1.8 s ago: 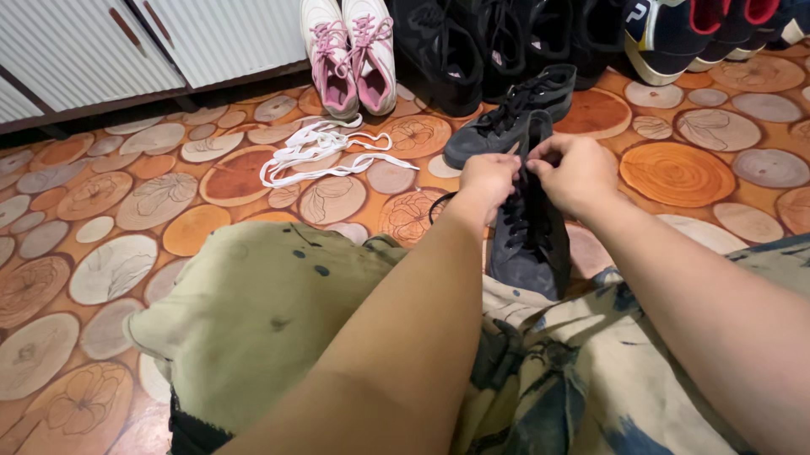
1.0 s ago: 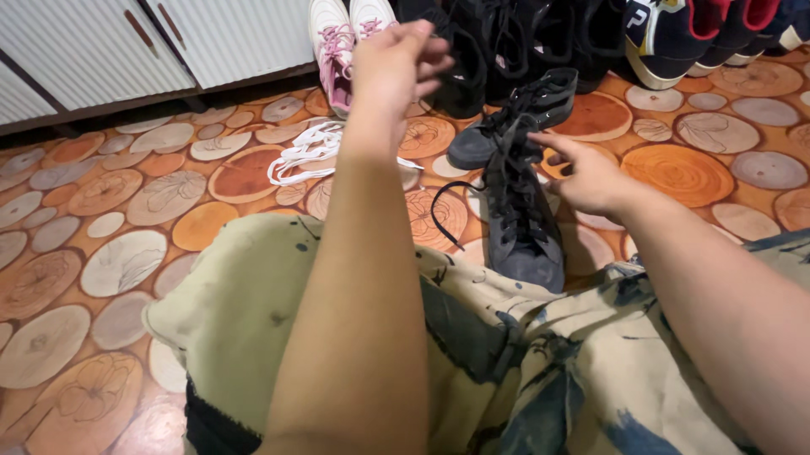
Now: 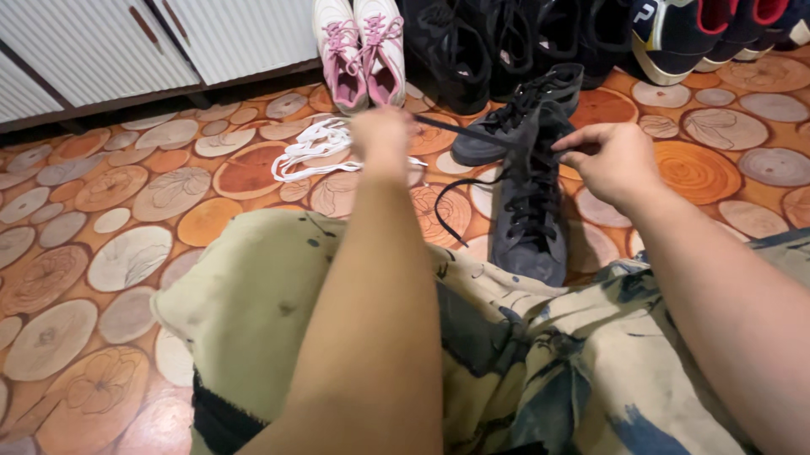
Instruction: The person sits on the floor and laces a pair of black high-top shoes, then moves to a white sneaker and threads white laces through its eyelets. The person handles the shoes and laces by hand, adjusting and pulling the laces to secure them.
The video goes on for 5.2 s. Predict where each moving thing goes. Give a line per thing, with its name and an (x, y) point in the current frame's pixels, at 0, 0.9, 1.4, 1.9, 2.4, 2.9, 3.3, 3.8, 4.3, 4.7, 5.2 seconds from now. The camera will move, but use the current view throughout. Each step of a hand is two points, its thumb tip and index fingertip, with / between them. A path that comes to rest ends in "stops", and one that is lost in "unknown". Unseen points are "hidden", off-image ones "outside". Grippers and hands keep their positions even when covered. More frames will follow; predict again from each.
black high-top shoe: (530, 206) (532, 208) (537, 198) (533, 197) (524, 213) (522, 213) (521, 216) (523, 215) (508, 176) (551, 113) (542, 230)
black shoelace: (521, 164) (538, 191) (531, 160) (530, 181) (526, 190) (526, 188) (524, 189) (529, 185) (542, 135) (538, 130) (531, 124)
left hand: (390, 107)/(397, 110) (528, 190)/(519, 189) (373, 27)/(377, 53) (511, 97)/(521, 72) (530, 149)/(531, 141) (524, 156)/(524, 151) (527, 162)/(527, 145) (543, 154)/(518, 153) (487, 112)/(482, 117) (532, 77)/(531, 68) (551, 183)/(505, 233)
right hand: (567, 161)/(560, 148) (583, 157)/(575, 142) (595, 152)/(587, 138) (583, 153)/(587, 138) (547, 160)/(547, 141) (552, 157)/(546, 149) (544, 162)/(540, 160) (562, 143)/(559, 148) (796, 50)/(797, 43) (615, 77)/(636, 40) (540, 188)/(540, 186)

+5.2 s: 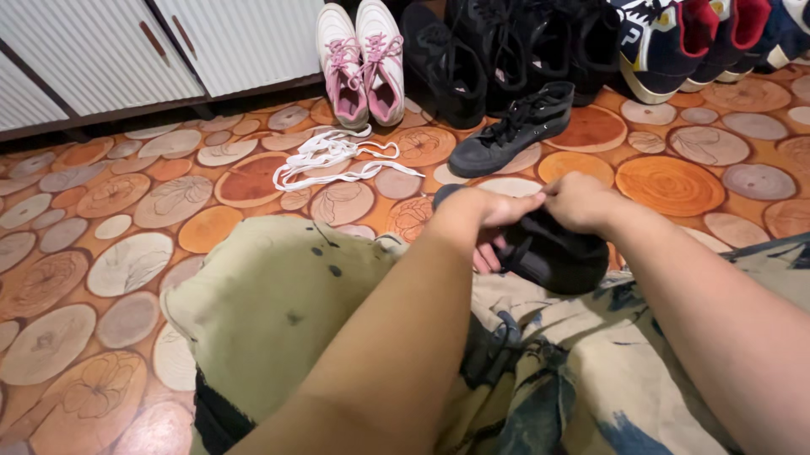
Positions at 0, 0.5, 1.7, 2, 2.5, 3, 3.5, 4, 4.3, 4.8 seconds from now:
black high-top shoe: (538, 243) (521, 151) (501, 191) stops
black shoelace: (529, 138) (522, 131) (531, 162) (493, 153) (504, 152) (527, 119) (531, 141) (546, 145) (549, 153) (522, 134)
left hand: (549, 196)/(503, 244) (529, 168)/(515, 180) (456, 118)/(441, 142) (451, 58)/(457, 81) (473, 76)/(491, 80) (565, 136)/(566, 132) (537, 120)/(526, 75) (544, 128)/(559, 118) (545, 149)/(548, 136) (486, 127)/(486, 115)
right hand: (538, 201)/(538, 198) (549, 153)/(546, 151) (638, 109)/(648, 135) (673, 37)/(662, 77) (545, 177)/(533, 198) (542, 108)/(527, 109) (544, 134)/(538, 141) (543, 150)/(531, 139) (562, 137)/(537, 126) (602, 117)/(601, 108)

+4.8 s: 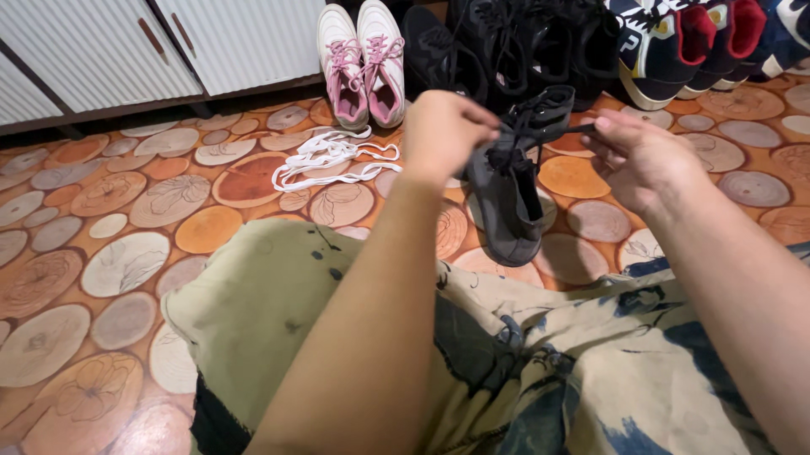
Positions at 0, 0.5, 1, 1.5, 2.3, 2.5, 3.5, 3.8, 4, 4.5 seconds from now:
black shoelace: (525, 139) (516, 165) (520, 169) (515, 176) (525, 169) (522, 169) (541, 147) (544, 153) (542, 152) (536, 147)
left hand: (490, 132)/(490, 119) (458, 167)/(455, 151) (512, 165)/(506, 171) (501, 165)/(507, 176) (499, 169)/(501, 180) (497, 164)/(484, 175) (529, 135)/(528, 131) (542, 164)/(538, 155) (532, 152)/(527, 158) (527, 145)/(537, 162)
right hand: (605, 124)/(605, 114) (606, 177)/(614, 173) (524, 184)/(527, 169) (531, 193)/(532, 184) (563, 172)/(564, 177) (565, 171)/(579, 179) (550, 137)/(552, 137) (548, 141)/(550, 138) (561, 132)/(559, 133) (553, 137)/(549, 129)

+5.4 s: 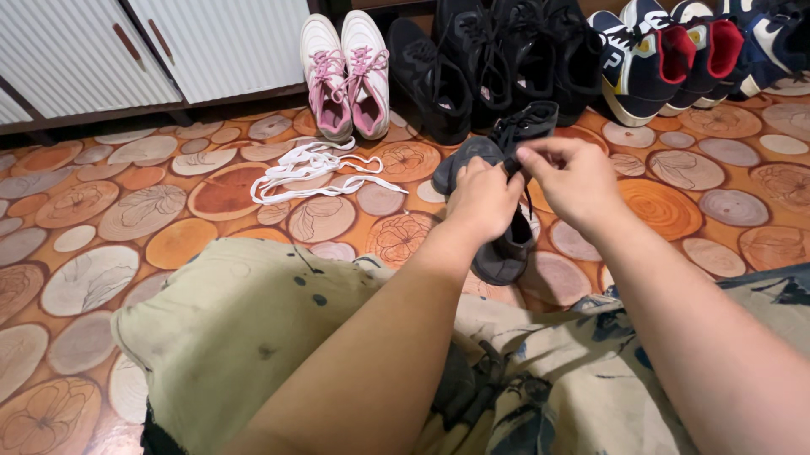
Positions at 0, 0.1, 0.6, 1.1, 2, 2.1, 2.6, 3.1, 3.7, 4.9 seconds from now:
black shoelace: (514, 164) (514, 165) (518, 169) (514, 171) (519, 166) (522, 166) (516, 167) (521, 172) (512, 178) (213, 66)
left hand: (524, 176)/(511, 173) (525, 179)/(511, 174) (525, 171)/(523, 180) (510, 174)/(504, 173) (524, 172)/(503, 179) (526, 172)/(504, 181) (530, 166)/(499, 181) (516, 173)/(506, 174) (506, 183)/(499, 172) (491, 197)/(462, 180)
right hand: (522, 156)/(524, 150) (520, 161)/(524, 157) (536, 163)/(532, 161) (519, 184)/(517, 153) (523, 171)/(535, 166) (523, 170)/(535, 167) (522, 172)/(519, 165) (514, 174)/(509, 183) (522, 173)/(516, 177) (563, 188)/(555, 190)

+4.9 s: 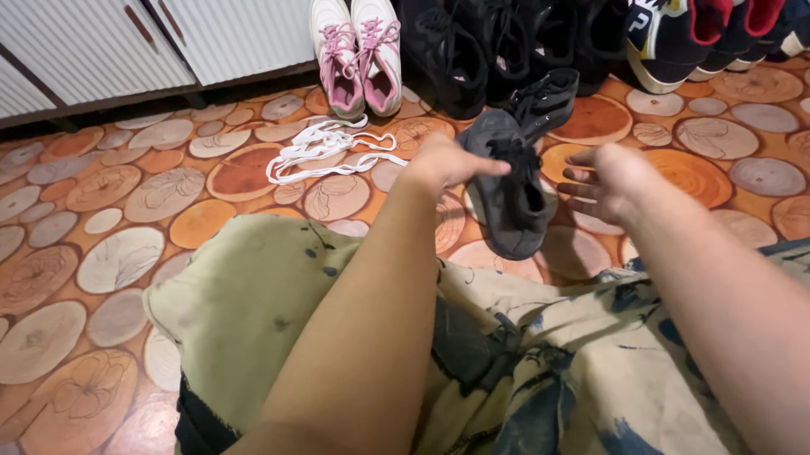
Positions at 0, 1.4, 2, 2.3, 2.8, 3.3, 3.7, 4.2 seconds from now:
black high-top shoe: (505, 186) (463, 145) (391, 63) (312, 47) (214, 64) (192, 26) (216, 40) (228, 47)
black high-top shoe: (538, 104) (538, 104) (507, 133) (511, 132) (477, 129) (264, 2) (269, 28) (275, 38)
left hand: (505, 169)/(474, 153) (464, 188)/(426, 169) (397, 156)/(377, 116) (299, 131)/(309, 114) (231, 145)/(226, 108) (223, 102)/(205, 59) (240, 104)/(229, 67) (254, 110)/(234, 78)
right hand: (579, 158)/(571, 160) (511, 166)/(503, 169) (555, 101)/(540, 88) (559, 105)/(529, 104) (531, 103)/(515, 94) (315, 38)/(307, 30) (309, 80)/(303, 69) (295, 98)/(293, 85)

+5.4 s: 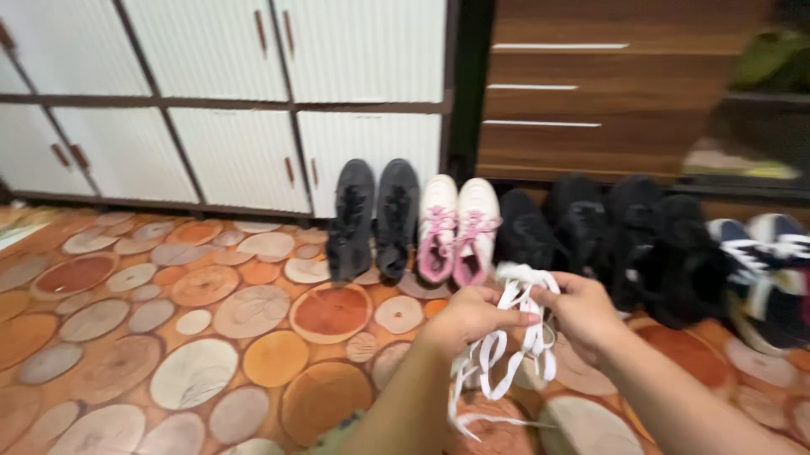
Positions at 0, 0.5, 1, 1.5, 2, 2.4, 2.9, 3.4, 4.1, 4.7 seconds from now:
white shoelaces: (509, 335) (708, 363) (627, 375) (500, 378) (464, 385) stops
left hand: (532, 319)/(522, 311) (668, 295)/(673, 292) (602, 319)/(605, 295) (484, 303)/(467, 299) outside outside outside outside outside outside
right hand: (537, 287)/(530, 282) outside/(791, 344) (739, 412)/(722, 406) (559, 364)/(569, 345) outside outside outside outside outside outside

